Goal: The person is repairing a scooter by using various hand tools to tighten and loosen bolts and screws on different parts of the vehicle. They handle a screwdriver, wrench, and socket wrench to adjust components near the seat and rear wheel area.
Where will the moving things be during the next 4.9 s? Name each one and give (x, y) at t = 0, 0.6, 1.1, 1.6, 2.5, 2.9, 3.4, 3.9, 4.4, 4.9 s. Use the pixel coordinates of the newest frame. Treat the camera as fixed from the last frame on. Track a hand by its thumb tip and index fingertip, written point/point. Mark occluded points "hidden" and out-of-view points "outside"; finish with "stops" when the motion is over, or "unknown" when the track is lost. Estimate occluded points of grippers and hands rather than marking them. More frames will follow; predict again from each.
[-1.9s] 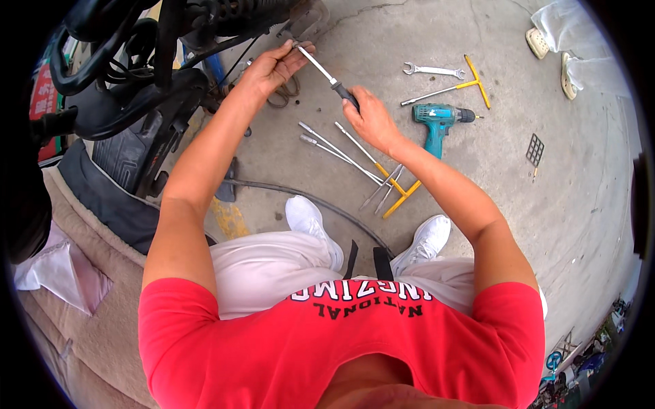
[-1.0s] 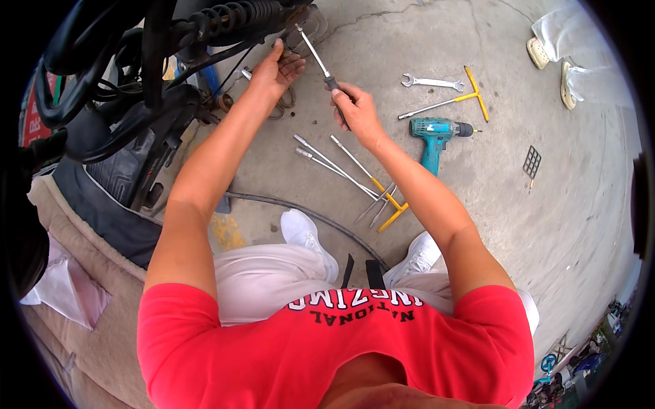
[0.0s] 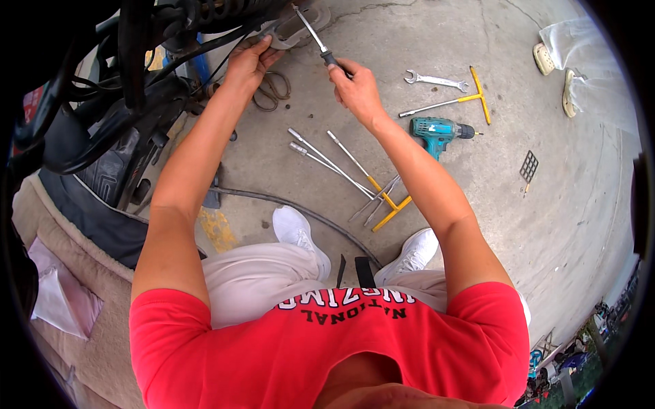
black-handled screwdriver: (325, 53) (324, 50) (299, 16) (306, 26) (324, 53) (321, 53) (321, 51) (327, 49) stops
left hand: (267, 37)/(270, 36) (277, 49)/(269, 55) outside outside (335, 51)/(336, 54) (337, 51)/(336, 54) (335, 46)/(339, 54) (340, 44)/(344, 51) (340, 46)/(339, 59) (345, 44)/(344, 56)
right hand: (331, 68)/(330, 73) (330, 65)/(328, 69) (327, 65)/(323, 70) (329, 66)/(320, 70) (342, 62)/(329, 70) (331, 86)/(342, 78) (354, 73)/(327, 80) (355, 74)/(337, 87) (357, 70)/(337, 86) (335, 78)/(356, 73)

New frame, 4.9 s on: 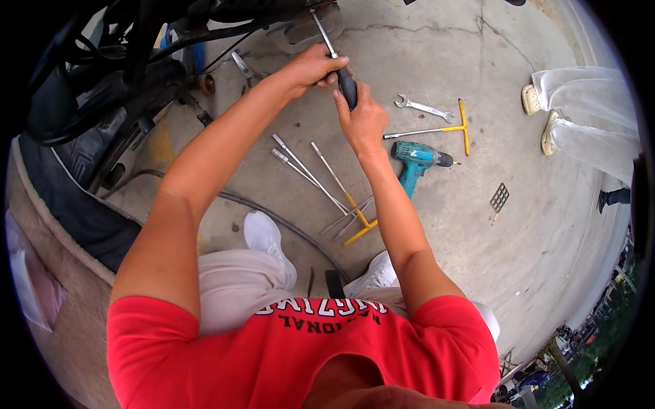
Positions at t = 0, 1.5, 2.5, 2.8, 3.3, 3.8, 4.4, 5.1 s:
black-handled screwdriver: (336, 59) (347, 82) (341, 161) stops
silver T-handle socket wrench: (311, 175) (311, 175) (311, 175) (346, 103) (340, 78) (346, 81) stops
left hand: (351, 61)/(347, 72) (316, 74)/(318, 83) (311, 160)/(313, 169) (351, 97)/(348, 113) (348, 72)/(343, 88) (365, 105)/(360, 120) (367, 102)/(363, 116) (364, 94)/(360, 110)
right hand: (335, 92)/(354, 90) (357, 75)/(337, 94) (344, 219)/(329, 196) (355, 163)/(362, 138) (349, 130)/(356, 114) (373, 131)/(366, 127) (370, 139)/(358, 136) (377, 136)/(361, 137)

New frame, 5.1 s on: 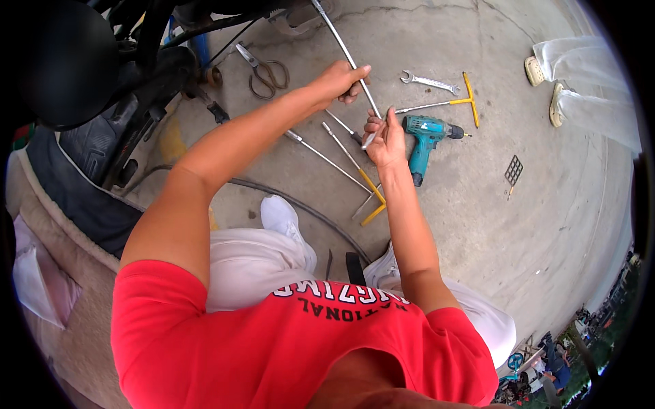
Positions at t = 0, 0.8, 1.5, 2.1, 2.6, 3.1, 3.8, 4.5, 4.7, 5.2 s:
left hand: (367, 70)/(365, 86) (363, 62)/(362, 78) (357, 54)/(354, 70) (350, 50)/(349, 66) (348, 40)/(346, 56) (345, 37)/(342, 54) (389, 126)/(386, 115) (338, 37)/(327, 41) (336, 36)/(332, 40) (337, 35)/(335, 39)
right hand: (385, 110)/(370, 113) (373, 118)/(356, 120) (383, 115)/(358, 122) (376, 117)/(355, 122) (382, 118)/(364, 120) (372, 116)/(357, 121) (358, 107)/(359, 99) (358, 111)/(349, 103) (356, 108)/(357, 95) (355, 109)/(359, 91)

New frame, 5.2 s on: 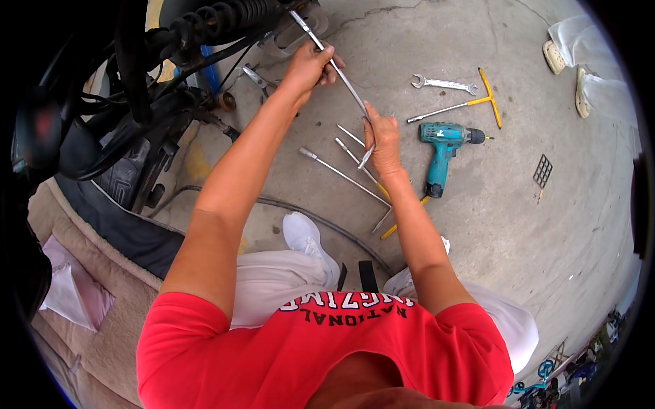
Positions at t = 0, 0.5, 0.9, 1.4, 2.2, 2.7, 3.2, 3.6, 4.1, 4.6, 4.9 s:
silver T-handle socket wrench: (336, 67) (335, 70) (339, 69) (340, 71) (354, 66) (359, 64) (348, 69) (353, 69) (359, 65) (359, 68) (357, 69)
left hand: (332, 49)/(332, 52) (329, 49)/(330, 54) (372, 166)/(392, 140) (403, 142)/(400, 137) (398, 145)/(413, 127) (348, 41)/(357, 48) (346, 51)/(353, 62) (374, 84)/(381, 100) (380, 80)/(387, 99) stops
right hand: (365, 122)/(366, 104) (361, 123)/(362, 105) (361, 124)/(366, 103) (362, 126)/(368, 105) (378, 121)/(381, 103) (392, 109)/(390, 92) (375, 111)/(363, 110) (392, 129)/(407, 113) (408, 107)/(385, 110) (389, 129)/(402, 112) (405, 110)/(384, 121)

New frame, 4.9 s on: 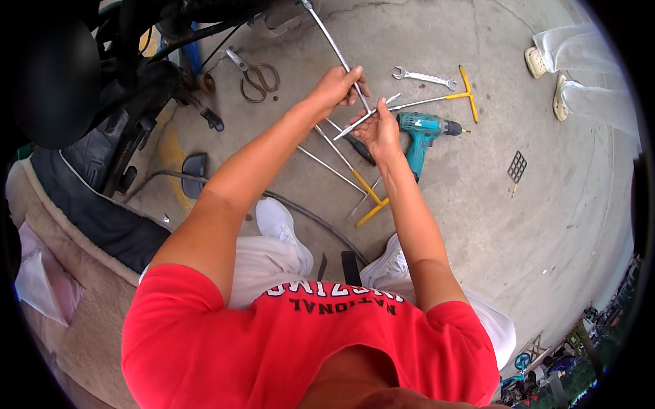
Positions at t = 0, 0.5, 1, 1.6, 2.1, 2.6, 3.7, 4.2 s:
silver T-handle socket wrench: (341, 57) (347, 57) (350, 60) (341, 50) (338, 49) (340, 56) (361, 86) (363, 86)
black plastic cover: (193, 175) (193, 175) (193, 175) (193, 175) (193, 175) (193, 175) (198, 168) (192, 203)
left hand: (361, 68)/(365, 84) (365, 65)/(370, 85) (364, 65)/(370, 84) (382, 123)/(395, 116) (397, 116)/(384, 115) (400, 111)/(378, 114) (206, 183)/(197, 182) (184, 215)/(186, 210)
right hand: (384, 100)/(363, 109) (371, 117)/(384, 101) (375, 109)/(377, 107) (358, 112)/(360, 100) (365, 110)/(360, 101) (365, 100)/(356, 94) (378, 115)/(369, 117) (374, 113)/(368, 116)

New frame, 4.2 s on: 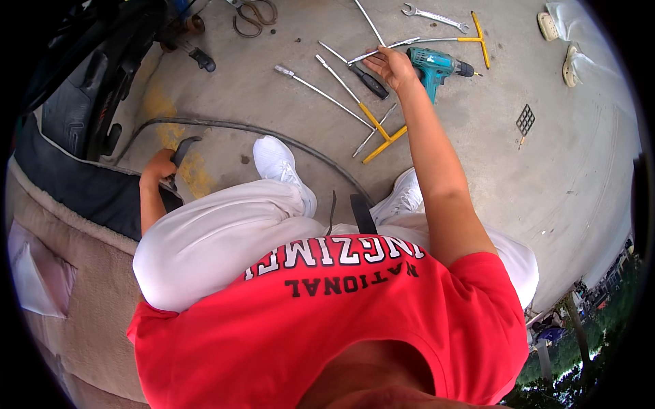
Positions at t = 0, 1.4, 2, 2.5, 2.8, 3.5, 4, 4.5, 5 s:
silver T-handle socket wrench: (368, 19) (359, 6) stops
black plastic cover: (182, 153) (267, 77) (276, 54) (296, 1) outside outside outside outside outside
left hand: (174, 168)/(177, 162) (243, 84)/(249, 81) (243, 65)/(241, 54) (266, 11)/(263, 7) outside outside outside outside (280, 8)/(281, 6)
right hand: (380, 47)/(373, 50) (310, 61)/(307, 56) (312, 48)/(305, 26) outside outside outside outside outside (345, 21)/(339, 28)

